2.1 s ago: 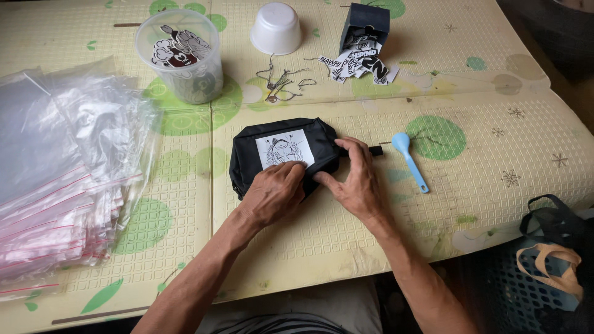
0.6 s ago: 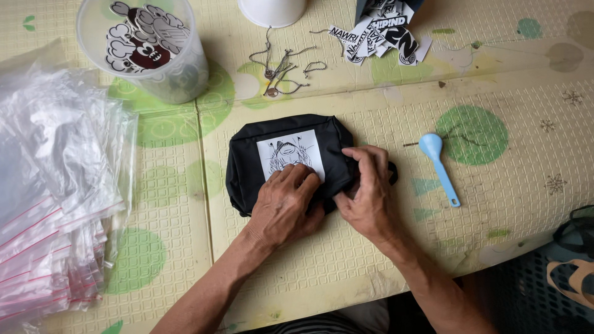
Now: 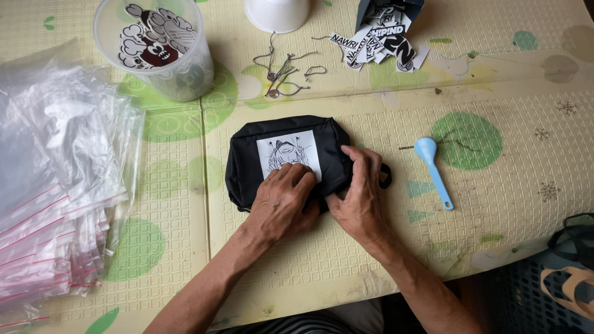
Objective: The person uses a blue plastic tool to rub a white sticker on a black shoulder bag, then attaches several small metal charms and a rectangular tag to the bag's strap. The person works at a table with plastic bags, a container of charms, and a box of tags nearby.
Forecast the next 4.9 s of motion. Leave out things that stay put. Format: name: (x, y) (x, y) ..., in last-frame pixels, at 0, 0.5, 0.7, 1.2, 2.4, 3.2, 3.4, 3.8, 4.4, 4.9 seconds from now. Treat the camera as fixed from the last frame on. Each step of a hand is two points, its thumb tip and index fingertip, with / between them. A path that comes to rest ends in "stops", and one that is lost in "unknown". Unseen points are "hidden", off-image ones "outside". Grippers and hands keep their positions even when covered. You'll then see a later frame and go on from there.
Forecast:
black pouch with white label: (288, 161) (289, 163) (289, 164) (292, 167) (288, 172) (286, 170) (284, 170) (277, 179) stops
left hand: (318, 198)/(310, 188) (322, 197)/(315, 187) (328, 194)/(321, 189) (325, 192)/(327, 185) (320, 196)/(315, 194) (301, 215)/(306, 204) (302, 215)/(308, 204) (292, 218)/(297, 210) (279, 208)/(278, 187) (321, 188)/(310, 164)
right hand: (332, 189)/(342, 148) (342, 185)/(354, 158) (347, 185)/(355, 157) (342, 182)/(354, 160) (328, 205)/(326, 204) (338, 204)/(342, 208) (341, 202)/(347, 207) (334, 212)/(340, 217) (322, 199)/(326, 191) (322, 161)/(324, 163)

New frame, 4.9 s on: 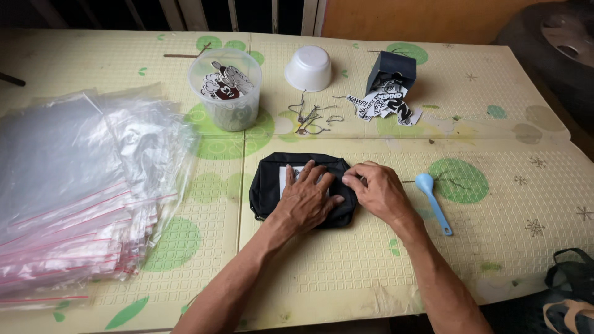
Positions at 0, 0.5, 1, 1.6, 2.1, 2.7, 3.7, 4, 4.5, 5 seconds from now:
small metal ball chain: (311, 121) (306, 125) (317, 92) (318, 162) (304, 169) stops
left hand: (342, 199)/(333, 182) (339, 196)/(329, 177) (332, 180)/(321, 173) (315, 165)/(307, 157) (301, 153)/(291, 153) (313, 159)/(300, 150) (311, 157)/(301, 154) (304, 149)/(296, 150) (311, 158)/(296, 155) (308, 159)/(296, 158)
right hand: (344, 176)/(345, 179) (305, 128)/(302, 124) (324, 76)/(326, 73) (319, 147)/(323, 146) (311, 175)/(313, 168) (310, 170)/(314, 162) (305, 169)/(312, 164) stops

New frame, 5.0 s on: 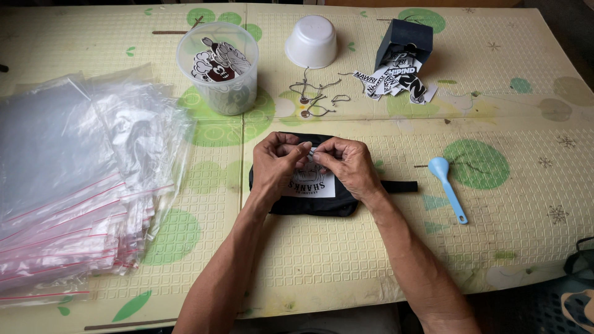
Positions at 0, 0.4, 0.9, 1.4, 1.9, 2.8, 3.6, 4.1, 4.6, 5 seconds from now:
small metal ball chain: (312, 152) (312, 152) (311, 154) (316, 152) (316, 151) (319, 153) (371, 198) (356, 202) (344, 200) (341, 201)
left hand: (311, 144)/(299, 143) (310, 147)/(300, 143) (310, 147)/(300, 144) (316, 146)/(303, 135) (313, 146)/(302, 136) (315, 151)/(309, 142) (349, 213)/(350, 197) (338, 190)/(337, 183) (335, 197)/(338, 191) (333, 200)/(337, 197)
right hand: (312, 154)/(314, 153) (312, 155)/(313, 152) (310, 156)/(310, 148) (321, 147)/(319, 149) (315, 151)/(320, 145) (323, 156)/(321, 156) (377, 197)/(376, 200) (360, 203)/(357, 206) (350, 198)/(349, 202) (348, 197)/(349, 202)

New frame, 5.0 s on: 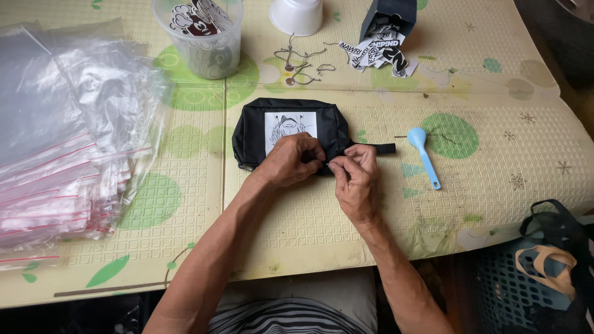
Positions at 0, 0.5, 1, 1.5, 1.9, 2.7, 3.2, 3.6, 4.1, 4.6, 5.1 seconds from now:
left hand: (319, 165)/(322, 161) (318, 165)/(322, 161) (321, 167)/(323, 164) (320, 167)/(322, 164) (321, 164)/(321, 161) (319, 164)/(318, 161) (319, 164)/(318, 162) (319, 162)/(318, 162) (322, 160)/(319, 161) (319, 150)/(319, 154) (322, 157)/(319, 146)
right hand: (334, 160)/(335, 165) (332, 159)/(333, 163) (332, 160)/(334, 164) (333, 165)/(336, 167) (333, 166)/(331, 166) (328, 167)/(328, 163) (328, 165)/(331, 168) (330, 162)/(325, 161) stops

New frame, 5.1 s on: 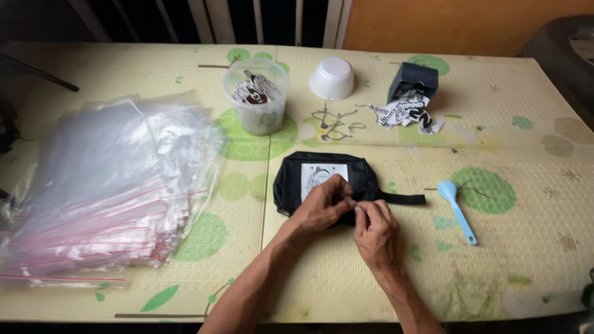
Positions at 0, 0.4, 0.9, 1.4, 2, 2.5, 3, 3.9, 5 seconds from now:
die-cut cartoon tag: (265, 87) (265, 87) (267, 88) (275, 69) (356, 194) (358, 195) (359, 197) (357, 205) hidden
left hand: (353, 205)/(350, 195) (297, 111)/(291, 113) (250, 82)/(251, 82) (263, 51)/(257, 56) (350, 202)/(353, 198) (348, 200)/(352, 199) (350, 202)/(354, 201) (359, 219)/(354, 213) (359, 206)/(357, 206)

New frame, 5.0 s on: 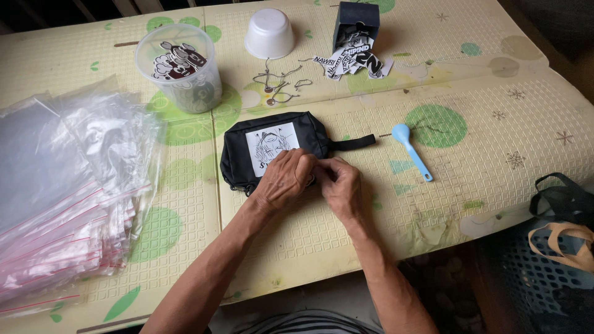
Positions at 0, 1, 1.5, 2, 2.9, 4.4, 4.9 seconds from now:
left hand: (309, 167)/(309, 167) (308, 182)/(310, 168) (309, 178)/(308, 171) (308, 182)/(309, 177) (307, 175)/(311, 172) stops

